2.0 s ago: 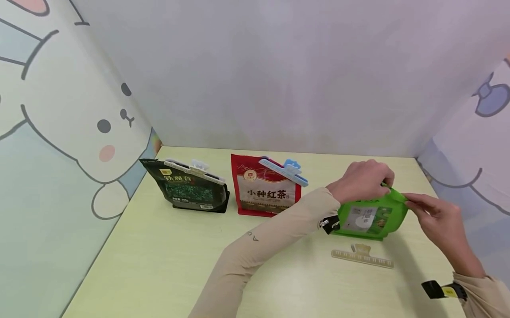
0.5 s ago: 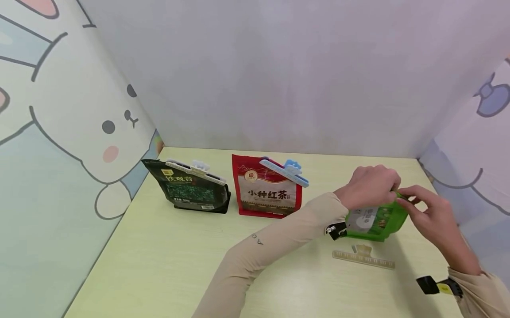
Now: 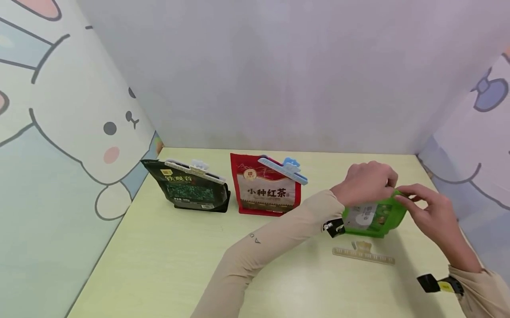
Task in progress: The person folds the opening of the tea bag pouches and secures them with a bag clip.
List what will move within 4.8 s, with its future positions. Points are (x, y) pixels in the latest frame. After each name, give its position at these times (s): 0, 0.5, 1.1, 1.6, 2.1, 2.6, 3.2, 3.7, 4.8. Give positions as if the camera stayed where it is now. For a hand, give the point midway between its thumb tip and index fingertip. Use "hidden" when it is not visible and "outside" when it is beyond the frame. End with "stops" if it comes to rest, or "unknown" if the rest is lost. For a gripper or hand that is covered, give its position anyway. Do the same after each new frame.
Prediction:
right hand: (402, 197) (407, 198) (410, 201) (414, 202) (419, 205) (418, 212) (409, 221) (402, 226) (390, 232)

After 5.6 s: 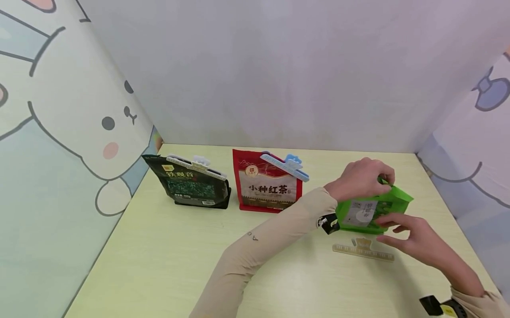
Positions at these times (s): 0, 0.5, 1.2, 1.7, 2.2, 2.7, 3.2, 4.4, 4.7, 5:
right hand: (380, 235) (375, 238) (370, 241) (365, 243) (363, 249) (363, 250) (364, 254) stops

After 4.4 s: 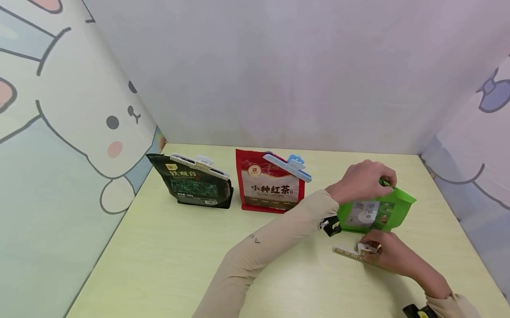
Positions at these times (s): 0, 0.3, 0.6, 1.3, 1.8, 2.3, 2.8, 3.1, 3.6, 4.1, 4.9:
translucent beige bag clip: (365, 255) (365, 257) (366, 258) (370, 252) (374, 248) (379, 245) (382, 239) (383, 238) (387, 235) (391, 231) (400, 225)
right hand: (365, 256) (365, 257) (366, 258) (373, 254) (379, 250) (384, 246) (391, 243) (393, 241) (396, 239) (402, 236) (414, 229)

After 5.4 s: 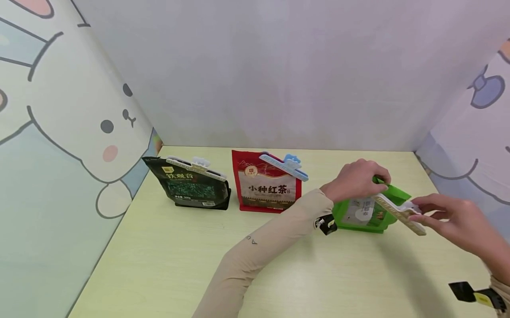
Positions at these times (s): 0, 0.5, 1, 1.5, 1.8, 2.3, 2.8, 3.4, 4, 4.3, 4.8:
translucent beige bag clip: (402, 212) (409, 209) (416, 202) (419, 197) (418, 193) (417, 193) (416, 196) (415, 195) (413, 194) (409, 198) (403, 194)
left hand: (393, 190) (392, 190) (392, 189) (392, 190) (393, 191) (392, 191) (389, 192) (389, 192) (390, 190) (384, 182) (381, 180)
right hand: (416, 216) (425, 214) (436, 206) (438, 200) (438, 196) (438, 198) (436, 200) (436, 197) (432, 195) (429, 198) (418, 192)

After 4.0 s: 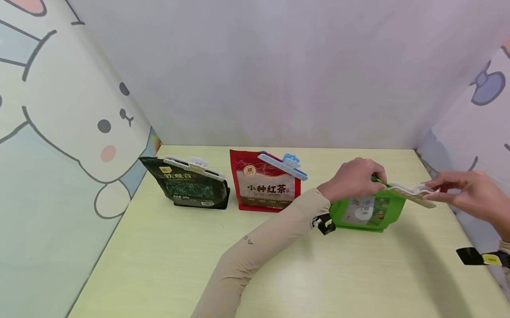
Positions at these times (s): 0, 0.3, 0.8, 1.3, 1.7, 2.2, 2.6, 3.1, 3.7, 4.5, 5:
translucent beige bag clip: (414, 193) (409, 197) (403, 193) (401, 192) (399, 189) (399, 189) (399, 189) (395, 186) (391, 183) stops
left hand: (390, 190) (384, 181) (381, 179) (376, 177) (376, 177) (369, 174) (369, 173) (369, 174) (366, 173) (365, 177) (367, 177)
right hand: (433, 194) (430, 197) (419, 191) (417, 190) (415, 188) (411, 186) (412, 186) (409, 183) (404, 181) stops

